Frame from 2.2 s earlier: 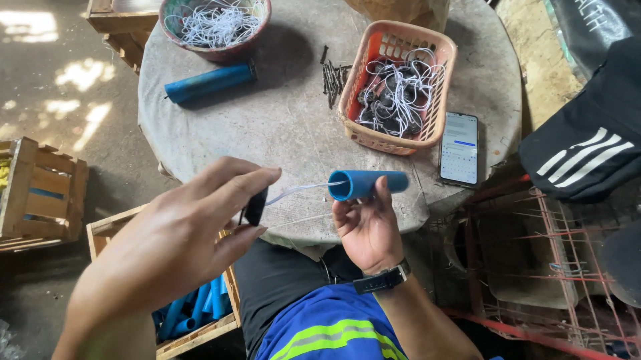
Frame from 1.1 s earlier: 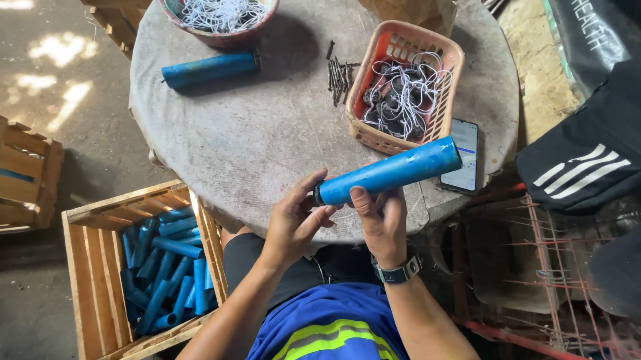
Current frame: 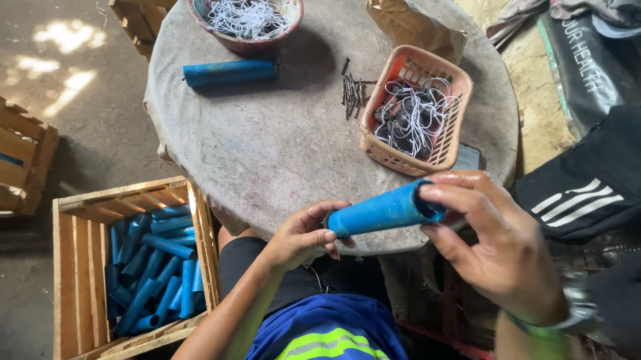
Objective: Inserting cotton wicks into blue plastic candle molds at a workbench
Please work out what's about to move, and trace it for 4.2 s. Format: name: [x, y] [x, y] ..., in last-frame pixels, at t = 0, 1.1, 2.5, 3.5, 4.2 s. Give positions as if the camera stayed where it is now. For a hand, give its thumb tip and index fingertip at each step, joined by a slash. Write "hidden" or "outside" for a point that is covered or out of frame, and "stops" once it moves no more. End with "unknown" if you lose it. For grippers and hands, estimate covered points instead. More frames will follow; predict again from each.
blue plastic tube mold: [387, 210] [383, 266] [407, 214] [445, 215] [442, 210]
black end cap with white wick: [329, 223] [326, 248] [338, 219] [399, 210] [395, 206]
left hand: [333, 237]/[347, 206] [331, 260]/[357, 232] [349, 239]/[340, 202] [336, 108]/[342, 100] [334, 100]/[336, 108]
right hand: [429, 228]/[425, 194] [443, 284]/[434, 292] [464, 220]/[464, 202] [499, 213]/[488, 217] [493, 204]/[483, 203]

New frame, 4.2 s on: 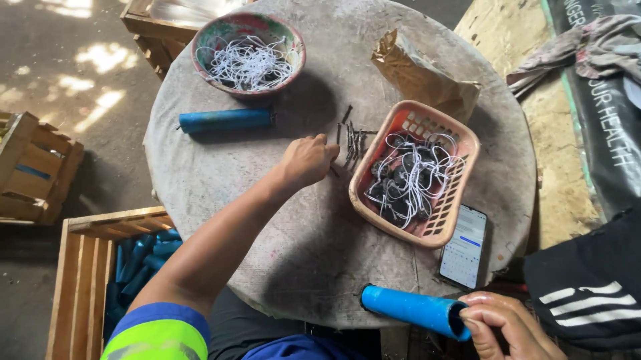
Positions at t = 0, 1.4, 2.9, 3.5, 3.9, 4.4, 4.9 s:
blue plastic tube mold: [416, 309] [372, 293] [391, 305] [390, 297] [362, 288] [355, 298] [359, 300]
black end cap with white wick: [365, 296] [329, 285] hidden hidden hidden hidden hidden
left hand: [324, 155]/[327, 162] [300, 211]/[310, 199] [371, 310]/[363, 312] [369, 290]/[364, 294] [360, 282]/[339, 276] [341, 267]/[314, 272] [339, 278]/[312, 287]
right hand: [473, 315]/[463, 308] [420, 294]/[420, 295] [394, 302]/[402, 299] [395, 290]/[404, 291] [370, 283]/[377, 283] [371, 288]/[367, 291] [372, 293]/[368, 304]

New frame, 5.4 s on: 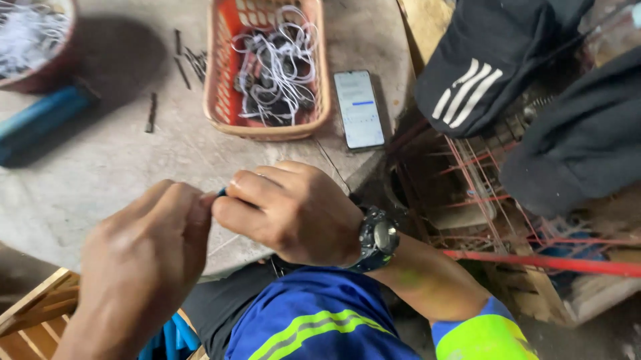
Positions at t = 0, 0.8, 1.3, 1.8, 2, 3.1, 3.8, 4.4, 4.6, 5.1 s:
blue plastic tube mold: [220, 195] [231, 208] [235, 207] [234, 211] [235, 211] [221, 250] [240, 242] [242, 243] [240, 242] [245, 239]
left hand: [210, 202]/[189, 228] [191, 214]/[190, 272] [222, 217]/[208, 250] [217, 226]/[203, 257] [211, 228]/[199, 259] [211, 217]/[217, 235] [229, 225]/[228, 249] [232, 235]/[244, 239] [229, 232]/[248, 234] [245, 226]/[231, 252]
right hand: [222, 199]/[235, 213] [236, 200]/[224, 189] [240, 193]/[233, 181] [243, 204]/[245, 183] [244, 203]/[247, 182] [236, 248]/[226, 251] [259, 270]/[265, 271] [263, 255]/[252, 268] [239, 255]/[243, 260] [249, 255]/[260, 272]

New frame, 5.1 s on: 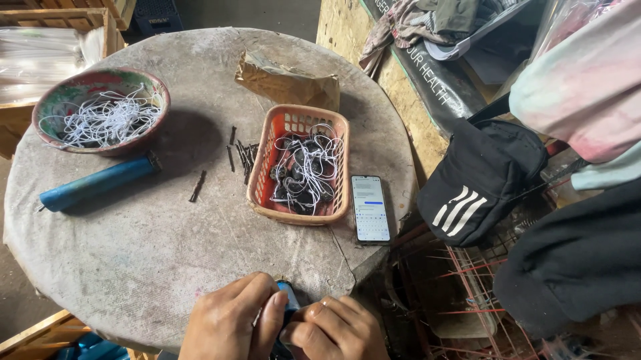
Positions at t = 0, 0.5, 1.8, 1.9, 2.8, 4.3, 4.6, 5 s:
blue plastic tube mold: [286, 303] [288, 298] [290, 298] [290, 299] hidden [291, 308] [300, 310] [309, 316]
left hand: [282, 293]/[264, 316] [290, 298]/[265, 317] [303, 310]/[289, 323] [302, 309]/[290, 322] [307, 298]/[286, 308] [274, 274]/[279, 295] [291, 267]/[282, 294] [299, 275]/[288, 299]
right hand: [290, 316]/[292, 336] [288, 332]/[290, 326] [309, 318]/[310, 314] [308, 313]/[309, 314] [316, 301]/[309, 298] [305, 294]/[306, 295] [310, 304]/[305, 299] [314, 298]/[312, 299]

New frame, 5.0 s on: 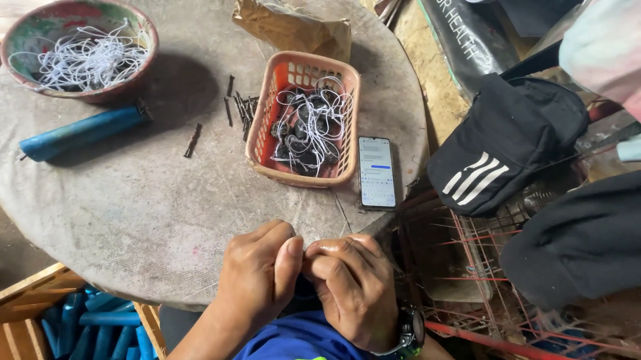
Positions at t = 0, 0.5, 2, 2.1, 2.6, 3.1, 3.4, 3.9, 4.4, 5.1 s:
blue plastic tube mold: [303, 284] [307, 283] [293, 248] [296, 249] [305, 245] [288, 254] [291, 261] [283, 269] [277, 264] [265, 260]
black end cap with white wick: hidden hidden [299, 221] [303, 221] [319, 220] [284, 237] [265, 245] [235, 259] [232, 260] [223, 261]
left hand: [294, 239]/[282, 264] [296, 237]/[286, 263] [269, 216]/[282, 259] [269, 216]/[282, 263] [260, 214]/[269, 220] [271, 204]/[277, 241] [275, 210]/[293, 243] [297, 219]/[295, 245] [281, 219]/[292, 245] [260, 210]/[270, 237]
right hand: [310, 266]/[307, 266] [312, 261]/[307, 262] [293, 247]/[296, 255] [298, 250]/[297, 253] [305, 246]/[299, 257] [302, 264]/[296, 244] [296, 279]/[309, 260] [318, 273]/[318, 262] [313, 275]/[316, 262] [301, 263]/[309, 257]

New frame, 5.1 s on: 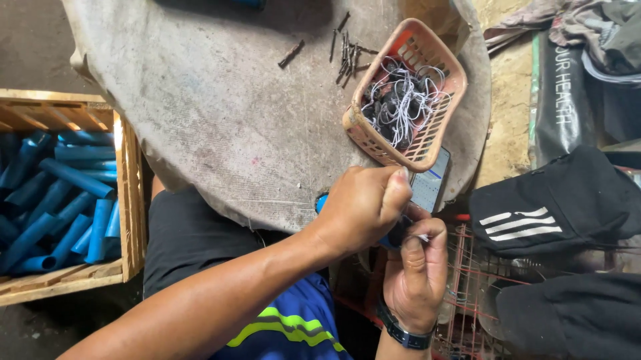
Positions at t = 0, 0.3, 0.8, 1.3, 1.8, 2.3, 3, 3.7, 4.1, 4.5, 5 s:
blue plastic tube mold: [366, 221] [365, 222] [369, 219] [367, 219] [371, 220] [373, 222] [369, 216] [384, 227] [381, 224] [375, 223] [384, 214]
thin dark pin: hidden hidden [405, 222] [403, 218] [404, 218] [403, 218] [401, 213] [394, 213] [384, 208] [374, 205] [386, 187]
left hand: [404, 177]/[386, 204] [404, 178]/[387, 206] [403, 180]/[392, 192] [406, 182]/[391, 193] [410, 180]/[395, 195] [406, 178]/[390, 197] [396, 176]/[380, 195] [380, 180]/[376, 199] [364, 176]/[367, 197] [349, 174]/[352, 200] [374, 167]/[379, 170]
right hand: [414, 243]/[411, 239] [414, 242]/[414, 239] [396, 252]/[416, 234] [396, 248]/[411, 218] [398, 250]/[415, 216] [397, 250]/[413, 218] [394, 245]/[408, 215] [383, 243]/[400, 215] [372, 237]/[393, 209] [367, 239]/[387, 208] [391, 226]/[398, 196]

